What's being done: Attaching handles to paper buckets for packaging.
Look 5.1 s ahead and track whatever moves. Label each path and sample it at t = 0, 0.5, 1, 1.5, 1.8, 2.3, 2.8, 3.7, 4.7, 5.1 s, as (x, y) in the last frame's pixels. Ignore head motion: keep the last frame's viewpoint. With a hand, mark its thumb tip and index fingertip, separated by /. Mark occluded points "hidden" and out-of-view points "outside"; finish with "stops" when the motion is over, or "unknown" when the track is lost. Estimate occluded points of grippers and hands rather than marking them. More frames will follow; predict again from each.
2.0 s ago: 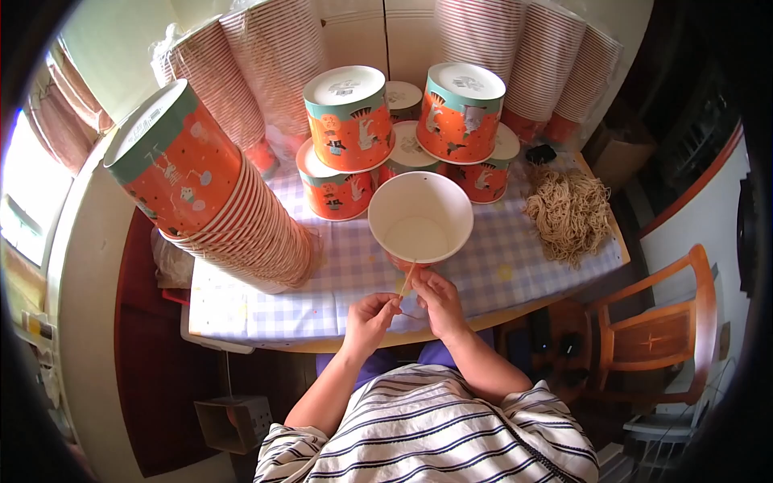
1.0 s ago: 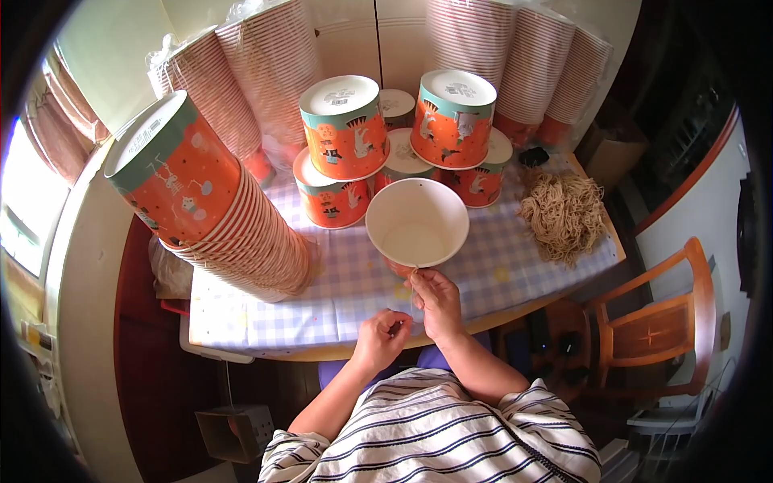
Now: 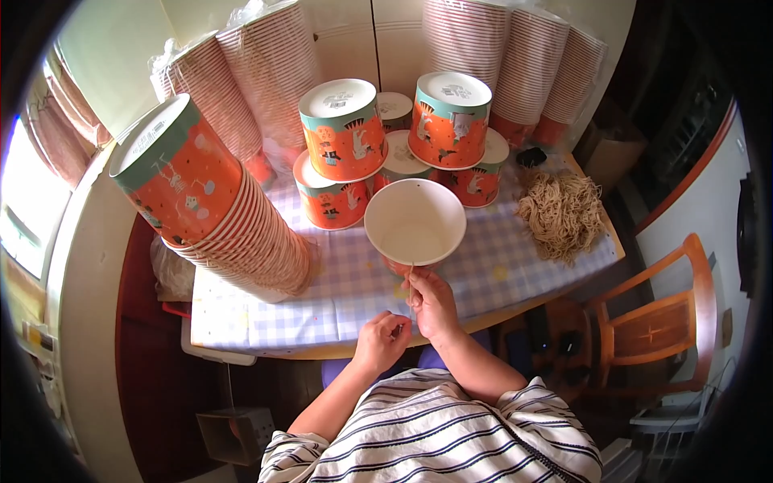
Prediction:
orange paper bucket with white interior: (414, 226) (415, 225) (415, 224) (414, 224) (415, 222) (413, 223) (411, 223) (425, 223) (430, 227) (434, 231)
piece of tan twine: (409, 285) (413, 287) (415, 287) (414, 286) (412, 300) (416, 306) (418, 307) (446, 312) (443, 311) (431, 295)
left hand: (408, 327)/(406, 322) (409, 333)/(410, 328) (416, 336)/(417, 331) (410, 331)/(409, 322) (402, 274)/(405, 256) (405, 272)/(411, 257) (406, 270)/(419, 252) (391, 300)/(391, 286) (406, 336)/(410, 346) (364, 322)/(369, 335)
right hand: (413, 275)/(409, 275) (416, 267)/(412, 272) (420, 267)/(412, 268) (417, 268)/(409, 268) (416, 271)/(410, 274) (410, 272)/(405, 276) (410, 270)/(403, 277) (457, 258)/(450, 260) (475, 261)/(469, 265) (478, 252)/(475, 250)

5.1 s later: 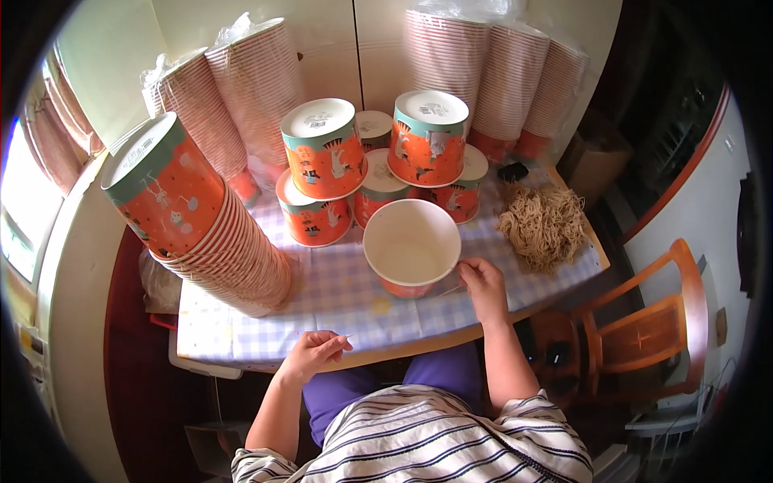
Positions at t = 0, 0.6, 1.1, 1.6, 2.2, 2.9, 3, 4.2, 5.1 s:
piece of tan twine: (411, 309) (395, 323) (408, 316) (407, 330) (402, 311) (404, 317) (404, 317) (401, 320) (398, 321)
left hand: (345, 336)/(350, 348) (396, 314)/(404, 328) (384, 329)/(398, 340) (405, 324)/(410, 331) (396, 308)/(402, 316) (400, 321)/(396, 321) (399, 321)/(395, 320) (391, 325)/(389, 323) (391, 326)/(388, 323)
right hand: (458, 267)/(455, 265) (390, 336)/(384, 306) (423, 303)/(425, 302) (403, 343)/(389, 302) (406, 315)/(401, 299) (412, 323)/(412, 314) (412, 324)/(412, 314) (407, 326)/(408, 318) (405, 328)/(405, 318)

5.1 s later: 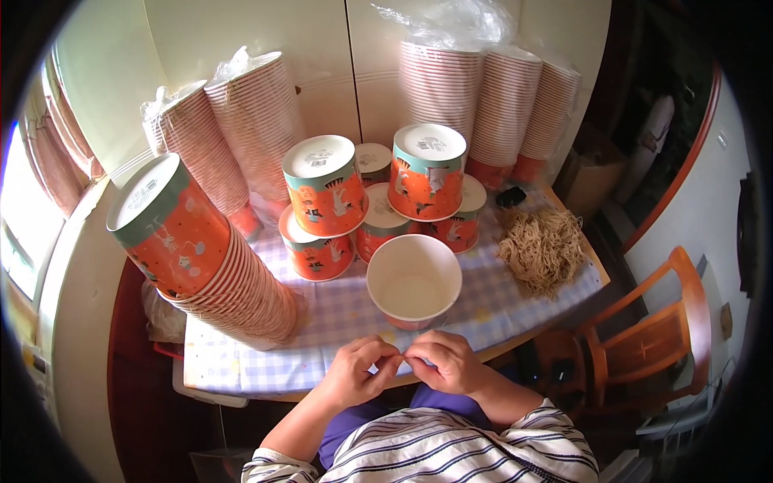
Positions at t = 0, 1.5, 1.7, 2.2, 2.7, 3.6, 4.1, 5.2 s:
orange paper bucket with white interior: (414, 281) (414, 281) (414, 281) (411, 288) (408, 292) (408, 292) (409, 292) (380, 285)
piece of tan twine: (403, 355) (450, 305) (446, 295) (417, 264) (372, 279) (362, 279) (363, 279) (373, 296)
left hand: (396, 360)/(393, 358) (363, 267)/(363, 260) (366, 255)/(364, 245) (366, 276)/(370, 268) (355, 286)/(362, 281) (357, 284)/(362, 275) (362, 283)/(364, 277) (343, 325)/(347, 323)
right hand: (410, 361)/(410, 352) (434, 288)/(433, 289) (436, 272)/(434, 275) (408, 268)/(409, 268) (378, 280)/(379, 279) (376, 277)/(377, 277) (371, 279)/(373, 280) (400, 293)/(387, 282)

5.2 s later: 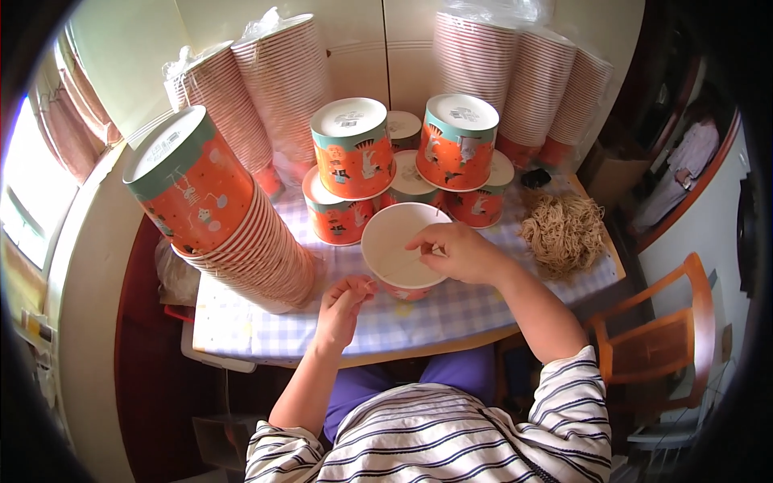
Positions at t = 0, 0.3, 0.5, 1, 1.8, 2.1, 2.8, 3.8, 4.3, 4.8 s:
piece of tan twine: (396, 262) (385, 261) (381, 264) (379, 266) (379, 267) (370, 273) (385, 268) (401, 271) (403, 265) (397, 268)
left hand: (363, 290)/(367, 289) (353, 284)/(360, 282) (356, 279)/(363, 278) (366, 280)/(367, 274) (372, 279)/(375, 270) (373, 280)/(376, 269) (368, 280)/(373, 274) (374, 298)/(370, 292) stops
right hand: (425, 261)/(412, 249) (397, 262)/(389, 253) (391, 266)/(383, 259) (389, 267)/(384, 260) (389, 267)/(381, 262) (381, 274)/(373, 271) (393, 273)/(394, 267) (394, 307)/(396, 304) (396, 304)/(398, 296) (393, 303)/(390, 290)

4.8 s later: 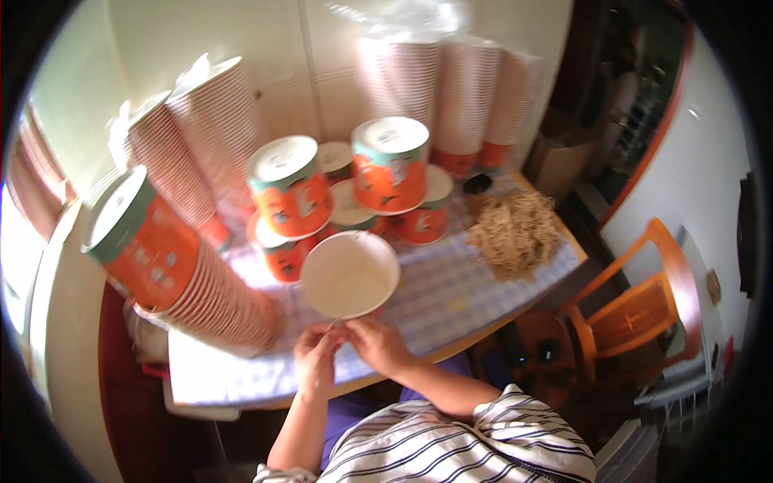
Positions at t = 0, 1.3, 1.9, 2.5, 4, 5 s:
piece of tan twine: (347, 298) (344, 294) (345, 285) stops
right hand: (350, 332)/(344, 321) (351, 324)/(346, 324) (353, 318)/(344, 321) stops

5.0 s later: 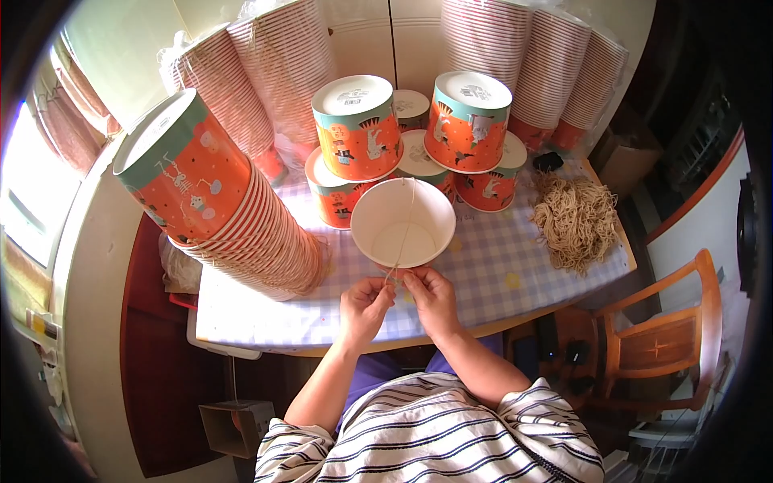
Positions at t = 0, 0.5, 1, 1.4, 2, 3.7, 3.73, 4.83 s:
piece of tan twine: (405, 238) (400, 238) (399, 238) (384, 240) (387, 236) (389, 231) (389, 231) (394, 220)
left hand: (390, 286)/(391, 286) (385, 285)/(393, 288) (383, 287)/(389, 292) (374, 290)/(379, 293) (379, 292)/(372, 280) (399, 296)/(401, 290) (398, 296)/(401, 290) (397, 272)/(404, 256)
right hand: (407, 274)/(401, 273) (399, 288)/(395, 288) (397, 280)/(394, 280) (397, 277)/(394, 275) (406, 271)/(400, 270) (407, 269)/(402, 270) stops

